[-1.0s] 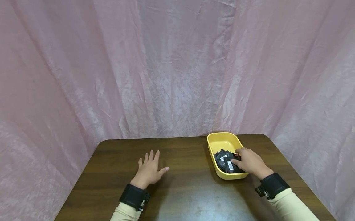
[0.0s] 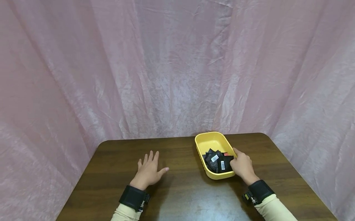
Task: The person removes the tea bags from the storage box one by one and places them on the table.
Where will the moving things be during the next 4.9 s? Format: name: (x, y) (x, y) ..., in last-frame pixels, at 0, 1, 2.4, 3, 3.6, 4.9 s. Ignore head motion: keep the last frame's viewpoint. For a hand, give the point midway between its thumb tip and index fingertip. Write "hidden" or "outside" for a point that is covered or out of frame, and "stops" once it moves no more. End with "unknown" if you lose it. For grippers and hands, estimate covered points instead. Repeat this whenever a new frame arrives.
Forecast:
yellow plastic storage box: (216, 155) (205, 157) stops
black tea bag: (225, 165) (225, 165) (217, 159) (191, 144) (142, 146) (135, 152)
right hand: (232, 153) (220, 155) stops

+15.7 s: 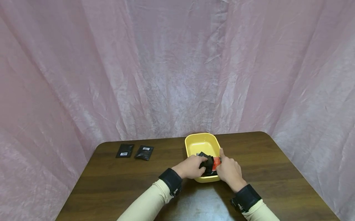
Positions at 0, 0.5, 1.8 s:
black tea bag: (208, 165) (207, 165) (199, 154)
left hand: (205, 165) (204, 160) (196, 154)

